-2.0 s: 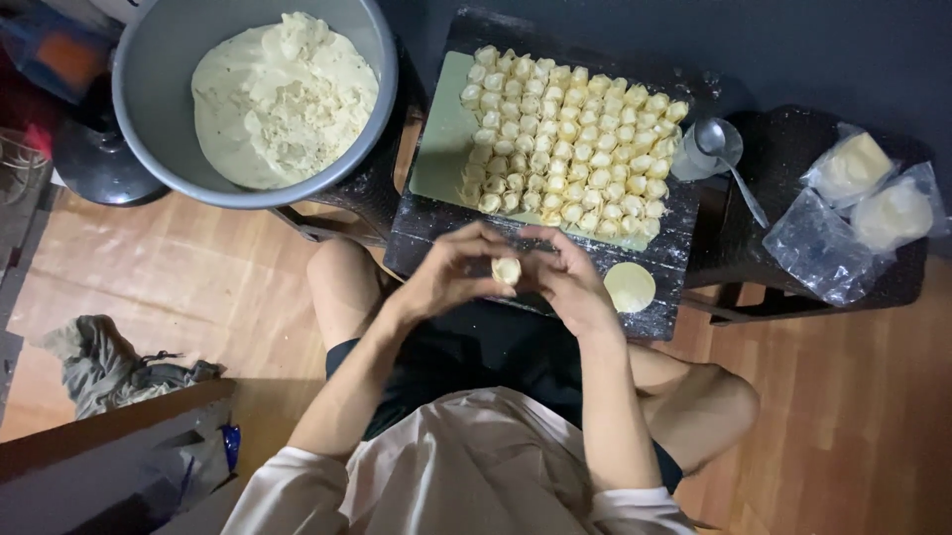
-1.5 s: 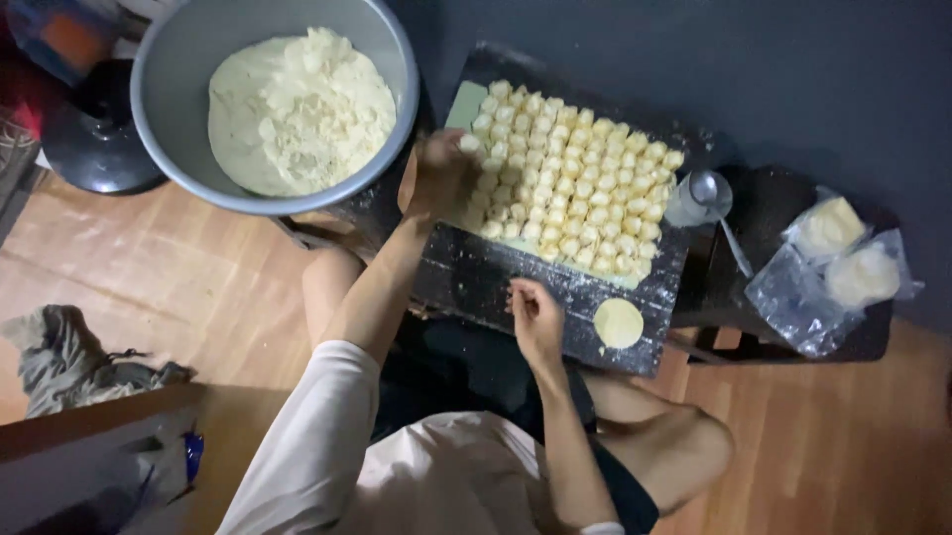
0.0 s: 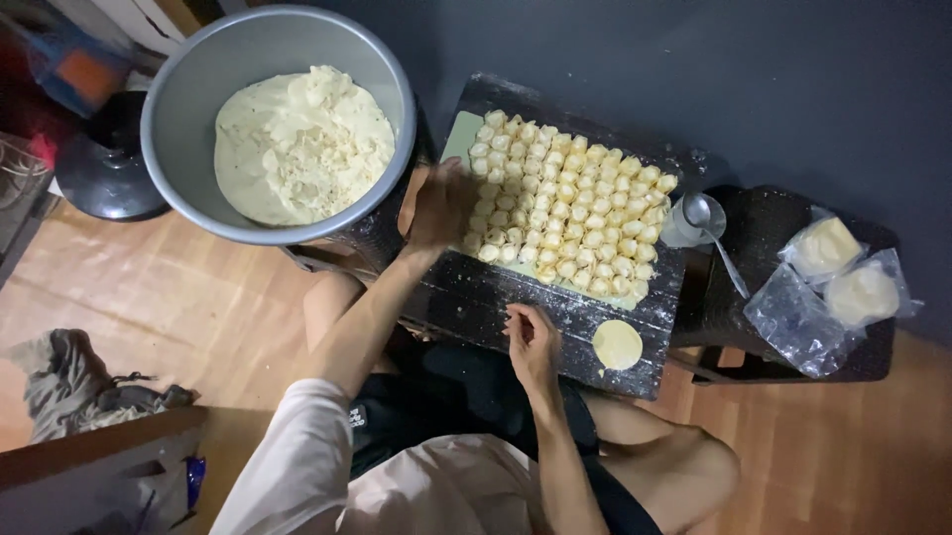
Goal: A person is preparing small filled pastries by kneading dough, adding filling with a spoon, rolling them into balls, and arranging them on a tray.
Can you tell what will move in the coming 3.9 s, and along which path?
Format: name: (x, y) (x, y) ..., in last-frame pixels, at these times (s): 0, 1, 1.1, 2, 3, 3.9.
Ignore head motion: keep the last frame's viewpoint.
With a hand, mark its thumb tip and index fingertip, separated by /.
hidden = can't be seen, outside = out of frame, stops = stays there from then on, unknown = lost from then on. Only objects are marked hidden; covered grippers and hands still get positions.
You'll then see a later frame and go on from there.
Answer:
left hand: (459, 183)/(458, 164) (303, 175)/(313, 180) (301, 174)/(313, 173) (329, 235)/(331, 192) (327, 201)/(328, 185) (332, 158)/(330, 148)
right hand: (514, 315)/(506, 308) (363, 159)/(359, 152) (365, 157)/(361, 151) (367, 151)/(366, 149) stops

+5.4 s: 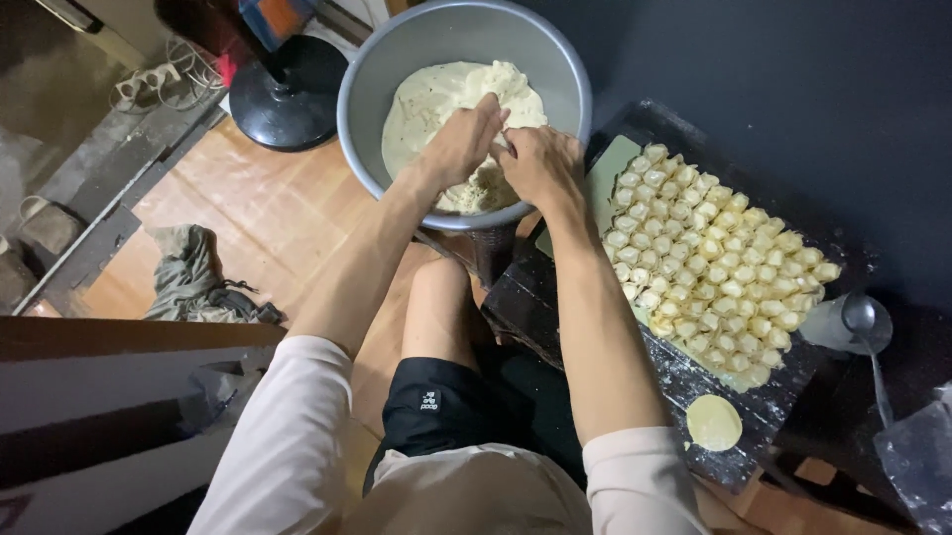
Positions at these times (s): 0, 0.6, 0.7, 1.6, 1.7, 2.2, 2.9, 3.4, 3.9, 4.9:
left hand: (502, 116)/(490, 128) (479, 92)/(461, 133) (477, 89)/(465, 126) (483, 100)/(470, 92) (495, 104)/(464, 116) (487, 100)/(461, 144) (507, 127)/(494, 140) (503, 123)/(486, 143) (473, 116)/(493, 102) (669, 323)/(713, 303)
right hand: (496, 144)/(509, 158) (509, 136)/(513, 134) (509, 138)/(512, 137) (515, 136)/(522, 142) (517, 141)/(522, 141) (518, 136)/(522, 139) (494, 151)/(508, 135) (509, 147)/(513, 140) (546, 140)/(540, 121) (694, 364)/(714, 301)

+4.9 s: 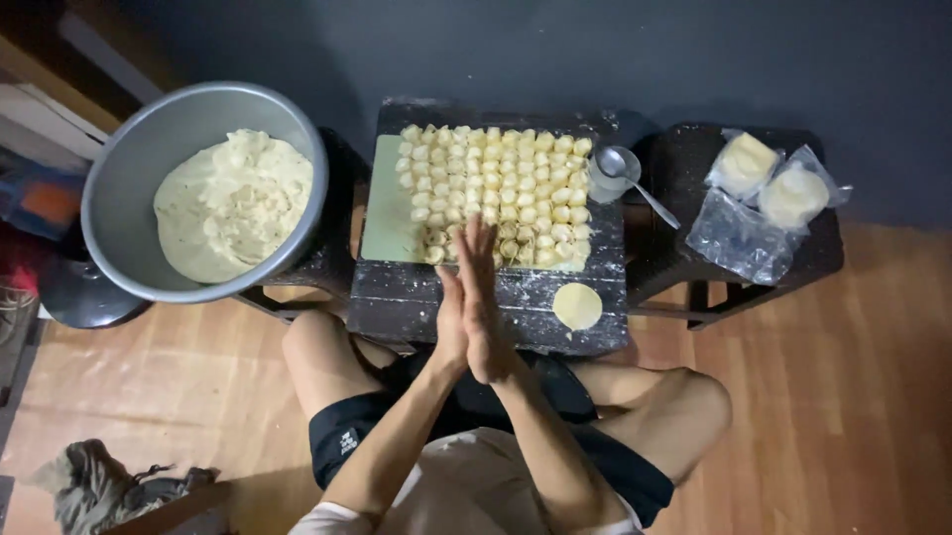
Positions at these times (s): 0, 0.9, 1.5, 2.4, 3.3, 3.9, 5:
small ball of dough filling: hidden (485, 312) (529, 326) (572, 340) (582, 325) (586, 325) hidden
left hand: (450, 271)/(477, 234) (448, 274)/(491, 227) (423, 269)/(479, 223) (540, 285)/(546, 278) (555, 324)/(552, 318) (554, 324)/(555, 318) (557, 336)/(569, 315)
right hand: (482, 289)/(473, 233) (545, 288)/(521, 196) (516, 344)/(502, 222) (576, 326)/(568, 300) (562, 318)/(579, 313) (568, 317)/(579, 319) (576, 324)/(582, 322)

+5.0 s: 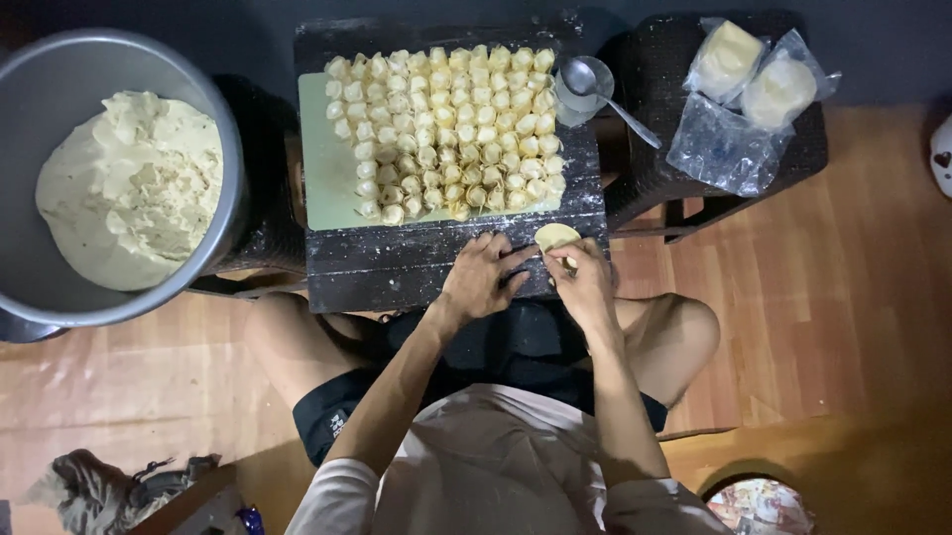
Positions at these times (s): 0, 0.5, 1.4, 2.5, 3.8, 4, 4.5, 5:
round dumpling wrapper: (558, 241) (558, 241) (558, 241) (558, 241) (557, 238) (558, 238) (560, 252) (614, 289)
right hand: (545, 260)/(550, 257) (536, 249)/(546, 254) (544, 246)/(546, 253) (545, 249)/(548, 248) (541, 256)/(547, 252) (541, 257)/(547, 255) (554, 260)/(564, 272) (626, 278)/(630, 279)

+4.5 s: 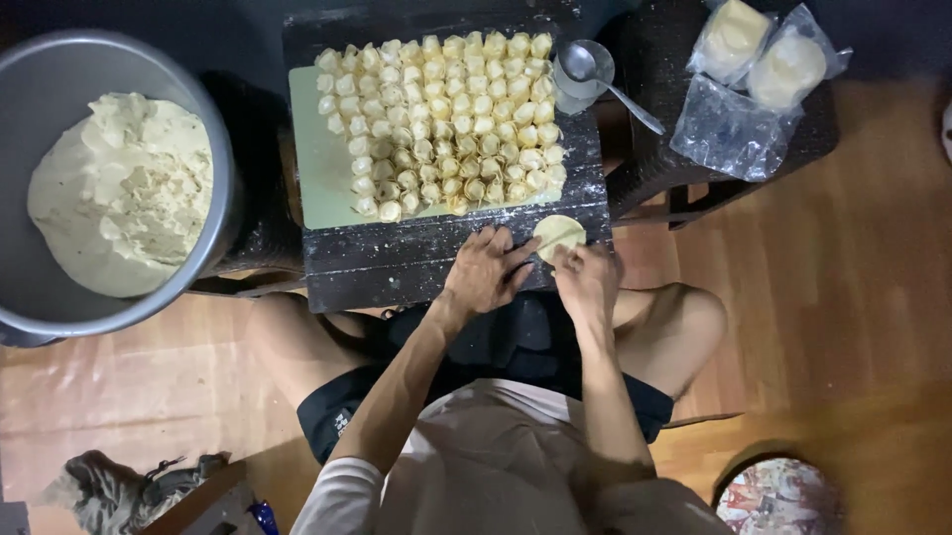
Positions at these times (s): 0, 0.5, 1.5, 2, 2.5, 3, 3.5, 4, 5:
small ball of dough filling: hidden hidden (655, 305) (631, 134) hidden hidden hidden (623, 171) (529, 260)
round dumpling wrapper: (561, 242) (617, 280) (627, 271) (515, 255) (465, 265) (457, 277) (441, 254) (415, 235) (367, 215)
metal spoon: (613, 89) (613, 89) (613, 89) (613, 89) (615, 97) (620, 100) (608, 131) (602, 126) (495, 233)
left hand: (532, 265)/(538, 244) (541, 275)/(541, 247) (618, 261)/(639, 249) (494, 246)/(516, 220) (458, 258)/(468, 242) (456, 272)/(460, 239) (444, 243)/(446, 226) (417, 214)/(430, 206) (359, 200)/(374, 181)
right hand: (555, 251)/(565, 263) (629, 269)/(632, 269) (666, 297)/(662, 289) (665, 111)/(659, 104) (668, 107)/(651, 105) (654, 101)/(639, 96) (594, 148)/(586, 136) (668, 137)/(639, 130) (551, 222)/(526, 227)

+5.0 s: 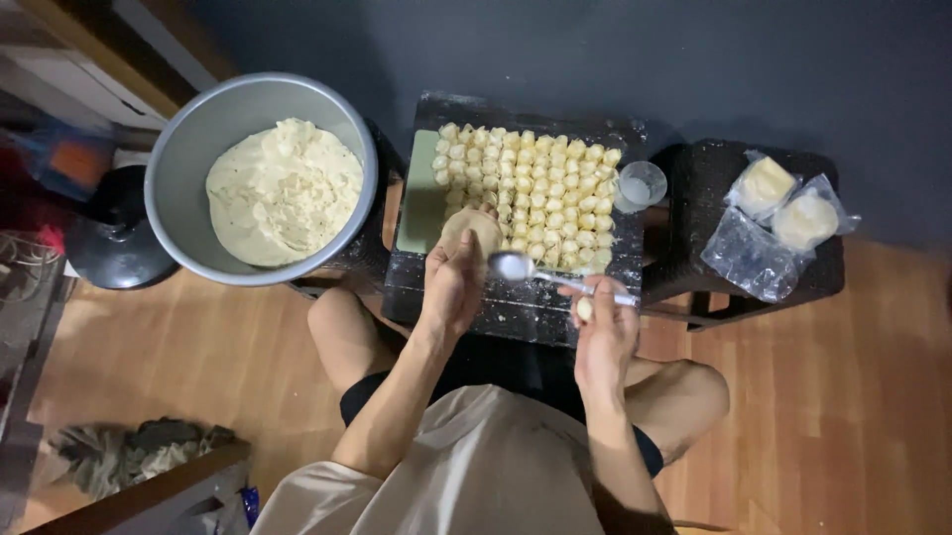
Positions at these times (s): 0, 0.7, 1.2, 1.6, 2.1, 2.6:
small ball of dough filling: (585, 308) (539, 305) (567, 318) (649, 272) (640, 258) (517, 279)
round dumpling wrapper: (470, 236) (470, 254) (469, 267) (458, 275) (455, 276) (449, 276)
metal spoon: (561, 279) (507, 277) (536, 301) (648, 226) (646, 211) (646, 211)
left hand: (465, 224)/(480, 214) (421, 239)/(466, 220) (459, 259)/(472, 233) (431, 250)/(460, 238) (413, 252)/(457, 242) (386, 259)/(452, 238)
right hand: (611, 281)/(589, 279) (548, 282)/(526, 282) (573, 302)/(554, 300) (678, 253)/(668, 241) (661, 248)/(661, 241) (505, 290)/(512, 261)

